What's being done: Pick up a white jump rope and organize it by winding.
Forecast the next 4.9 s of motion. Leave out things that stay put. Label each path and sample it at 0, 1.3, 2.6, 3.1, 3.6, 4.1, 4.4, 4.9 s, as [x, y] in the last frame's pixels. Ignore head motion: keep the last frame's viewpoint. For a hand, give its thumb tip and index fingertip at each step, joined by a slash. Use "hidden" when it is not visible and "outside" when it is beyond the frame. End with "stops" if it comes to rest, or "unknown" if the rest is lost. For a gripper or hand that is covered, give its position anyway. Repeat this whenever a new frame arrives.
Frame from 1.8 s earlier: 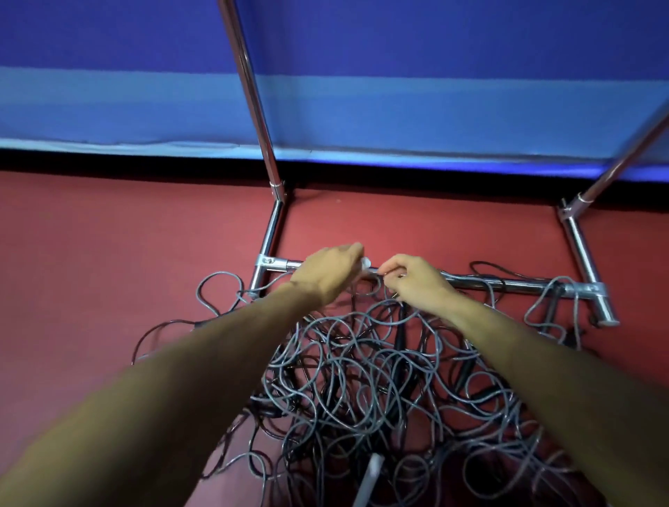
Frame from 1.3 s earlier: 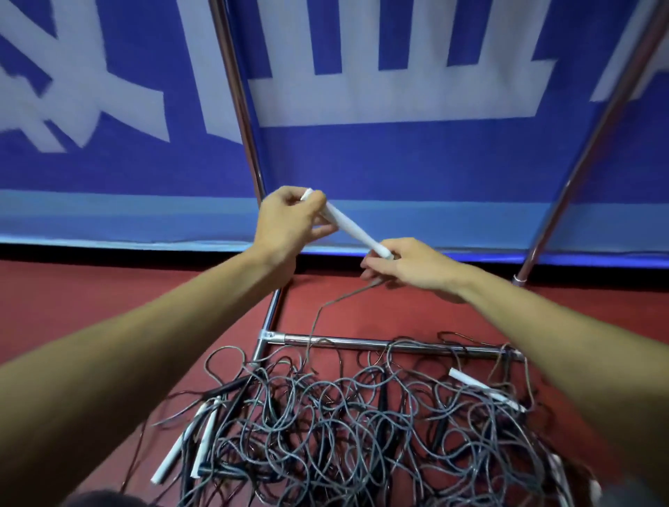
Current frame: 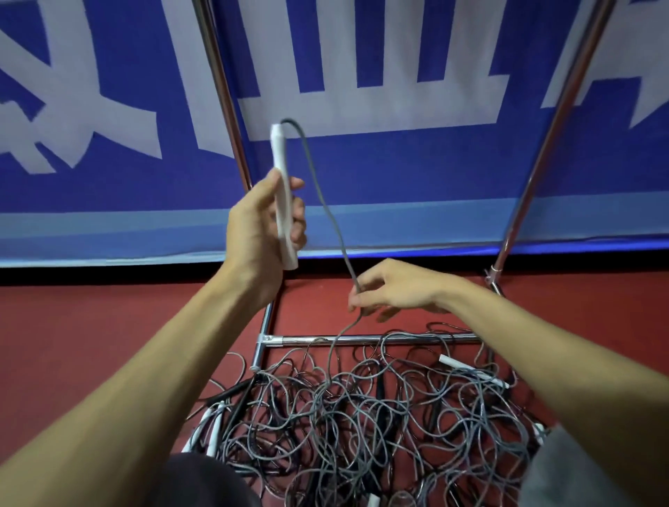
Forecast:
white-handled jump rope with gray cord: [284, 199] [283, 232] [353, 296] [341, 277] [292, 223] [298, 246] [342, 279] [336, 253]
left hand: [280, 174]/[304, 189] [299, 200]/[308, 208] [369, 307]/[373, 306] [368, 275]/[375, 276] [304, 185]/[316, 194] [320, 224]/[329, 227] [372, 284]/[386, 273] [369, 250]/[370, 262]
right hand: [352, 301]/[349, 309] [371, 272]/[355, 248] [438, 181]/[429, 183] [420, 179]/[414, 186] [378, 288]/[346, 275] [377, 234]/[373, 225] [406, 198]/[411, 192] [385, 221]/[376, 255]

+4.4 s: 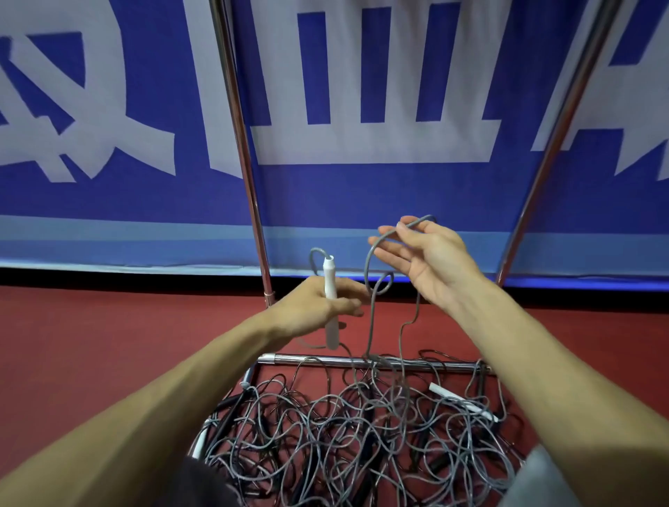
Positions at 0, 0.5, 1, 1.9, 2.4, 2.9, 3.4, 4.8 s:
white-handled jump rope with gray cord: [331, 298] [327, 273] [307, 261] [283, 266] [339, 292] [320, 306] [295, 251] [362, 325]
left hand: [360, 305]/[373, 295] [358, 272]/[359, 284] [332, 249]/[338, 260] [305, 252]/[314, 262] [372, 297]/[379, 292] [346, 307]/[347, 314] [316, 218]/[326, 218] [388, 331]/[401, 334]
right hand: [395, 227]/[400, 221] [375, 247]/[366, 278] [375, 297]/[349, 275] [388, 225]/[374, 230] [456, 187]/[446, 191] [457, 213]/[455, 220] [376, 301]/[359, 293] [441, 205]/[442, 209]

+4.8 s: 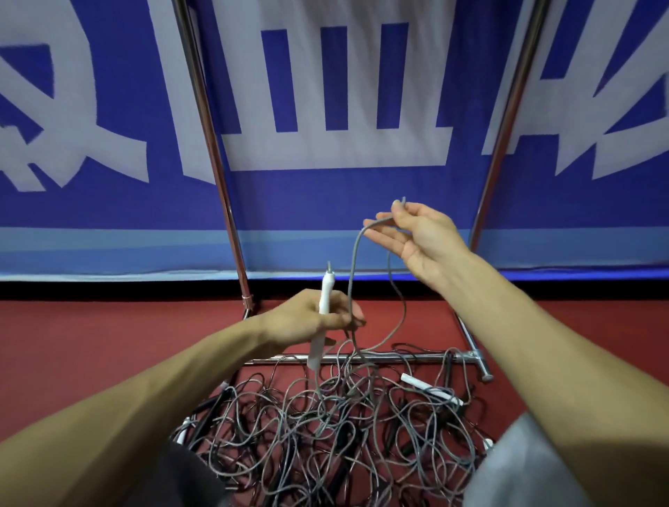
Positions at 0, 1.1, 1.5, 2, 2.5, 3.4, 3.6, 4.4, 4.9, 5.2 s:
white-handled jump rope with gray cord: [323, 314] [225, 243] [301, 297] [295, 277] [243, 242] [313, 276] [288, 258] [309, 291] [295, 266] [297, 271]
left hand: [347, 319]/[359, 321] [228, 215]/[233, 217] [323, 307]/[341, 294] [323, 269]/[327, 272] [251, 209]/[251, 212] [339, 264]/[342, 272] [315, 242]/[317, 252] [330, 293]/[323, 314] [291, 263]/[281, 265] [290, 270]/[278, 269]
right hand: [390, 204]/[390, 207] [330, 279]/[322, 273] [378, 207]/[372, 199] [383, 216]/[371, 228] [325, 317]/[319, 317] [361, 215]/[356, 230] [358, 274]/[339, 278] [341, 250]/[341, 254] [321, 236]/[325, 278] [315, 247]/[331, 275]

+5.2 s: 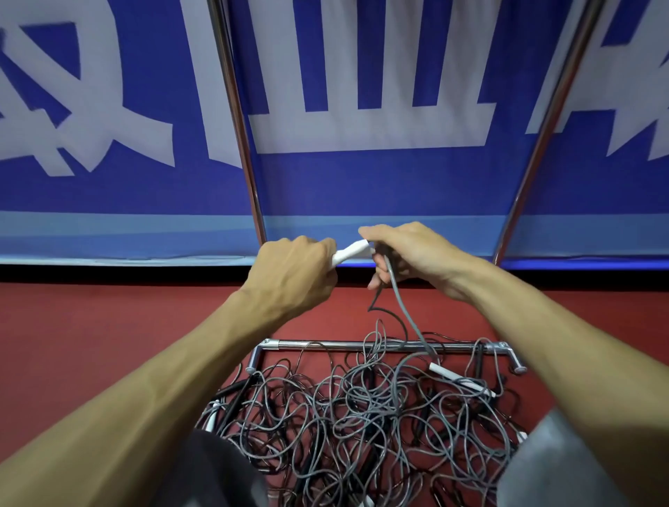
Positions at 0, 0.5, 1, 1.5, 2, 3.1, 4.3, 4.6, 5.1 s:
white-handled jump rope with gray cord: [339, 257] [356, 251] [357, 240] [292, 185] [279, 185] [381, 274] [368, 290] [364, 302] [397, 270]
left hand: [330, 256]/[319, 256] [350, 274]/[358, 265] [365, 254]/[345, 266] [313, 194]/[301, 213] [300, 186]/[301, 208] [377, 265]/[342, 291] [385, 278]/[349, 316] [365, 327]/[337, 317] [378, 285]/[382, 276]
right hand: [359, 232]/[377, 262] [395, 205]/[403, 224] [406, 176]/[418, 206] [350, 262]/[361, 258] [334, 296]/[342, 301] [390, 223]/[397, 225] [380, 239]/[377, 252] [373, 255]/[380, 277] [412, 233]/[417, 249]

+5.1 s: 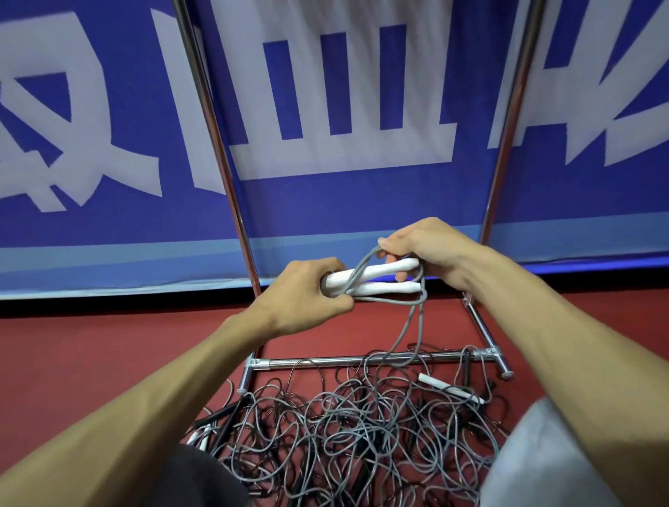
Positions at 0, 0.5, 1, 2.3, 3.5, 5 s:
white-handled jump rope with gray cord: [363, 281] [327, 236] [305, 291] [300, 243] [339, 302] [338, 315]
left hand: [346, 296]/[349, 288] [311, 259]/[322, 231] [299, 305]/[291, 298] [293, 263]/[298, 239] [331, 317]/[316, 309] [340, 333]/[317, 319]
right hand: [376, 246]/[380, 260] [359, 248]/[344, 259] [347, 297]/[341, 310] [318, 288]/[324, 297] [331, 266]/[345, 270] [337, 266]/[336, 273]

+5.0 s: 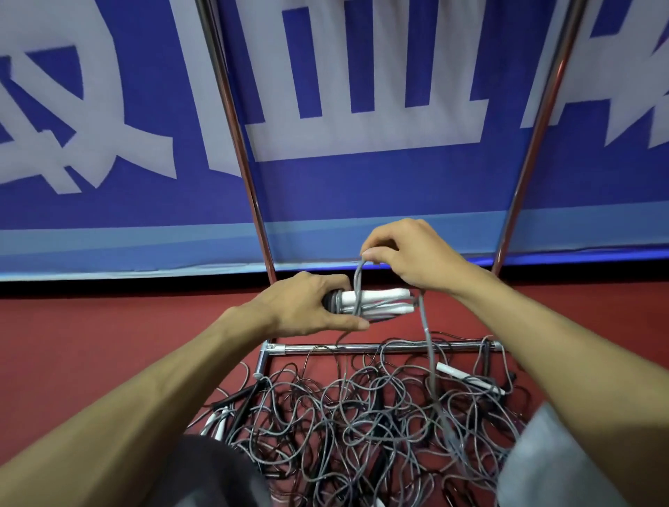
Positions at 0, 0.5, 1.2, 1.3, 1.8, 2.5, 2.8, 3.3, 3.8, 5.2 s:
white-handled jump rope with gray cord: [365, 303] [333, 235] [334, 277] [335, 291] [365, 285] [317, 240] [324, 277] [366, 307] [322, 242] [366, 285]
left hand: [368, 322]/[342, 307] [325, 248]/[334, 237] [330, 293]/[320, 275] [334, 308]/[333, 289] [371, 303]/[360, 294] [322, 239]/[318, 239] [324, 295]/[311, 271] [381, 325]/[350, 313] [319, 249]/[332, 250] [379, 301]/[361, 297]
right hand: [363, 252]/[362, 259] [355, 223]/[350, 256] [363, 293]/[359, 303] [356, 288]/[357, 301] [362, 259]/[373, 253] [354, 289]/[367, 298] [363, 301]/[363, 302] [366, 255]/[370, 249] [353, 237]/[349, 252] [360, 254]/[395, 269]

